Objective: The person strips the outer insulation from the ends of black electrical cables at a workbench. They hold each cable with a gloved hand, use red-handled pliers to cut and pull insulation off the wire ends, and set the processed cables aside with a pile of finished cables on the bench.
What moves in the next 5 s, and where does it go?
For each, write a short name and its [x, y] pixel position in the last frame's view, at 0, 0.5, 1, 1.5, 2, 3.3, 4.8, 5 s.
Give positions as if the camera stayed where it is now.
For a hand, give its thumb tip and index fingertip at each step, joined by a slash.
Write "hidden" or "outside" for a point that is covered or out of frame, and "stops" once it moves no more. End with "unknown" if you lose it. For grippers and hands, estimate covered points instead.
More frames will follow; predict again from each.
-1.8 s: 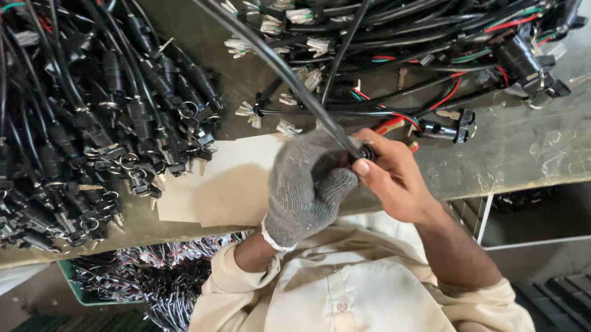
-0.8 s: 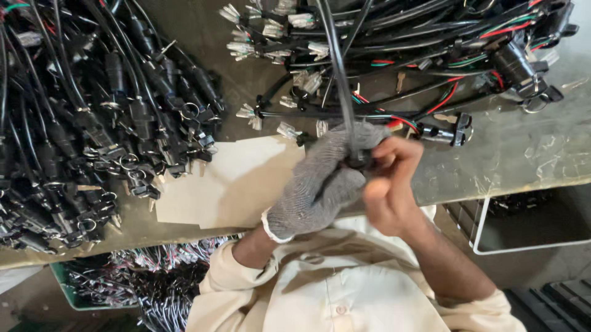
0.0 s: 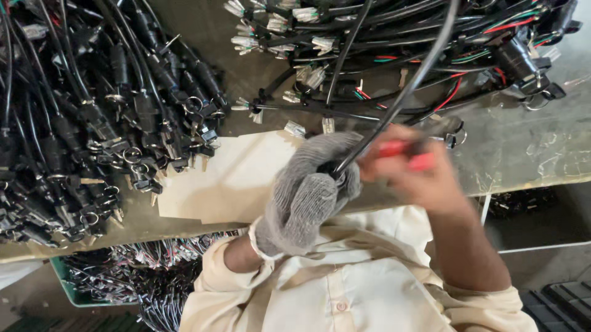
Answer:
red-handled pliers: [402, 153] [370, 156] [374, 170] [374, 170] [378, 179] [384, 138] stops
black cable with key switch: [397, 106] [417, 132] [404, 110] [404, 105] [423, 147] [99, 73] stops
black cable with key switch: hidden hidden hidden hidden hidden hidden [287, 213] [311, 197]
left hand: [329, 186]/[347, 144] [342, 193]/[332, 127] [350, 188]/[334, 137] [339, 175]/[341, 143] [355, 212]/[362, 155] [285, 143]/[256, 105] [314, 181]/[341, 169] [249, 165]/[291, 157]
right hand: [377, 163]/[376, 135] [340, 164]/[365, 143] [360, 172]/[371, 146] [366, 175]/[377, 156] [341, 168]/[367, 153] unknown

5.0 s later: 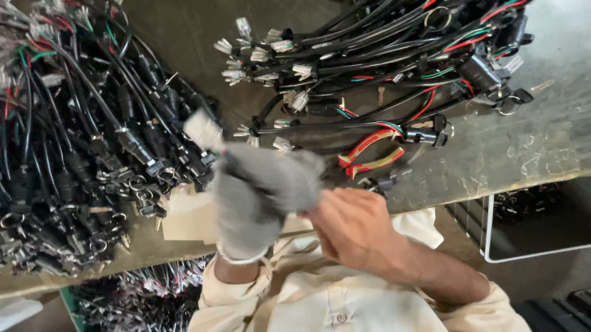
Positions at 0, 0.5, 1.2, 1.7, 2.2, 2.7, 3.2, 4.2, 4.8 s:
red-handled pliers: [360, 159] [360, 159] [360, 159] [360, 159] [360, 159] [360, 159] [360, 159] [426, 128] [360, 167]
black cable with key switch: [300, 210] [386, 241] [302, 131] [249, 195] [263, 163] [298, 129] [277, 206] [368, 113] [402, 129]
left hand: [238, 183]/[277, 174] [413, 265]/[385, 211] [298, 192]/[317, 193] [332, 200]/[319, 178] [340, 192]/[310, 120] [343, 183]/[337, 148] [342, 241]/[351, 219] [330, 188]/[341, 167] [325, 198]/[323, 140]
right hand: [315, 224]/[308, 204] [529, 245]/[455, 252] [366, 200]/[324, 164] [356, 182]/[350, 149] [362, 182]/[351, 155] [348, 177]/[333, 171] [345, 236]/[309, 202] [397, 153]/[385, 139] [336, 169]/[366, 157]

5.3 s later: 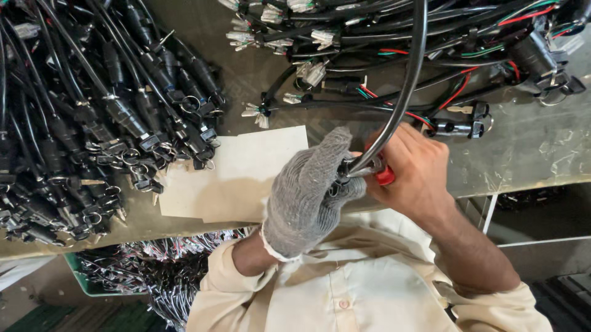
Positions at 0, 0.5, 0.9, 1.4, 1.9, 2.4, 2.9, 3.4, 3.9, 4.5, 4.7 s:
red-handled pliers: [379, 170] [375, 170] [378, 166] [370, 155] [376, 131] stops
black cable with key switch: [404, 101] [414, 99] [452, 146] [432, 106] [73, 44] stops
black cable with key switch: hidden hidden hidden hidden [458, 14] [382, 146] [312, 171] [381, 181] [434, 171] [311, 111] [252, 138]
left hand: [359, 186]/[343, 133] [337, 173]/[342, 135] [357, 217]/[367, 156] [331, 170]/[326, 124] [220, 124]/[145, 88] [249, 126]/[237, 68] [191, 123]/[234, 114] [362, 167]/[374, 158] [373, 208]/[399, 179] [327, 160]/[344, 131] [330, 163]/[314, 128]
right hand: [365, 167]/[372, 145] [361, 176]/[371, 147] [336, 166]/[367, 155] [361, 147]/[373, 126] [454, 78]/[463, 58] [427, 140]/[461, 128] [320, 180]/[326, 161] [391, 172]/[351, 157] outside/[579, 61] [347, 172]/[327, 142] [333, 173]/[341, 129]

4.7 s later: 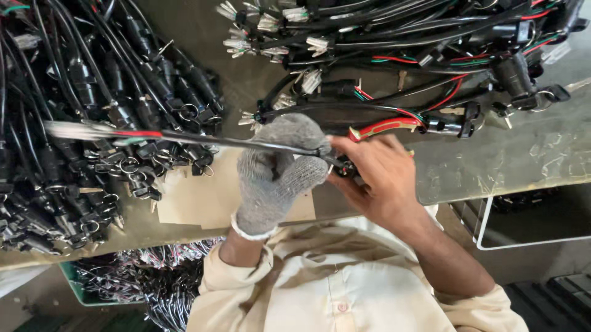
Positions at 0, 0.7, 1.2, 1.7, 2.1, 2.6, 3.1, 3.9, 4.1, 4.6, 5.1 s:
red-handled pliers: [371, 131] [371, 131] [371, 131] [371, 131] [371, 131] [371, 131] [358, 134] [369, 168] [372, 163] [368, 174] [368, 176]
black cable with key switch: [249, 145] [255, 201] [263, 180] [276, 139] [269, 140] [311, 102] [334, 100] [408, 118] [399, 110] [380, 111] [385, 108]
left hand: [326, 169]/[310, 135] [329, 203]/[314, 176] [351, 189]/[335, 168] [353, 178]/[338, 144] [345, 203]/[351, 165] [354, 178]/[359, 157] [313, 176]/[327, 146] [328, 186]/[334, 137] [343, 205]/[343, 143] [340, 188]/[326, 146] [345, 192]/[330, 142]
right hand: [330, 178]/[337, 135] [348, 179]/[346, 141] [355, 181]/[351, 149] [356, 169]/[348, 169] [343, 195]/[326, 187] [370, 176]/[373, 143] [359, 156]/[383, 122] [340, 158]/[374, 151] [342, 160]/[367, 148] [362, 175]/[378, 158] [357, 174]/[375, 161]

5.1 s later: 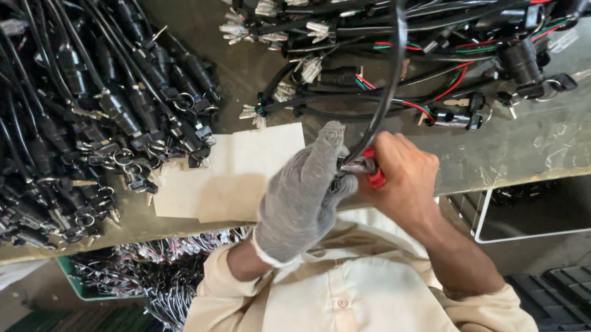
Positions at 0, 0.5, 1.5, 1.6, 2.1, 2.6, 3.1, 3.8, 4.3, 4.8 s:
black cable with key switch: [388, 97] [408, 103] [63, 52] stops
black cable with key switch: hidden hidden [491, 137] [497, 146] [324, 198] [427, 249] [458, 213] [279, 166] [266, 118] [270, 124]
left hand: [346, 183]/[331, 132] [320, 182]/[316, 133] [390, 185]/[391, 154] [379, 183]/[385, 164] [261, 175]/[288, 157] [435, 279]/[428, 216] [419, 240]/[418, 210] [352, 174]/[339, 148] [366, 169]/[353, 136] [364, 171]/[350, 130]
right hand: [357, 166]/[377, 152] [346, 162]/[360, 138] [533, 143]/[463, 141] [516, 169]/[455, 165] [337, 214]/[336, 197] [572, 276]/[488, 198] outside [363, 171]/[369, 132] [381, 160]/[373, 133] [367, 167]/[357, 151]

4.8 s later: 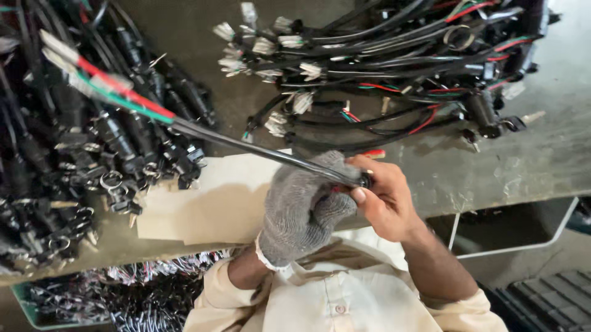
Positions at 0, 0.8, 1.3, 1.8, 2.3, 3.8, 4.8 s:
red-handled pliers: [368, 157] [368, 157] [368, 157] [356, 194] [396, 199] [369, 192] [366, 193]
black cable with key switch: [263, 152] [254, 250] [298, 106] [390, 128] [417, 122] [411, 105] [417, 109]
left hand: [350, 199]/[338, 162] [338, 263]/[347, 239] [341, 195]/[342, 160] [349, 203]/[342, 173] [360, 227]/[356, 187] [369, 215]/[349, 158] [351, 201]/[346, 158]
right hand: [352, 194]/[343, 178] [337, 260]/[311, 237] [343, 206]/[352, 168] [351, 192]/[364, 165] [379, 192]/[376, 171] [367, 188]/[366, 163] [357, 183]/[361, 162]

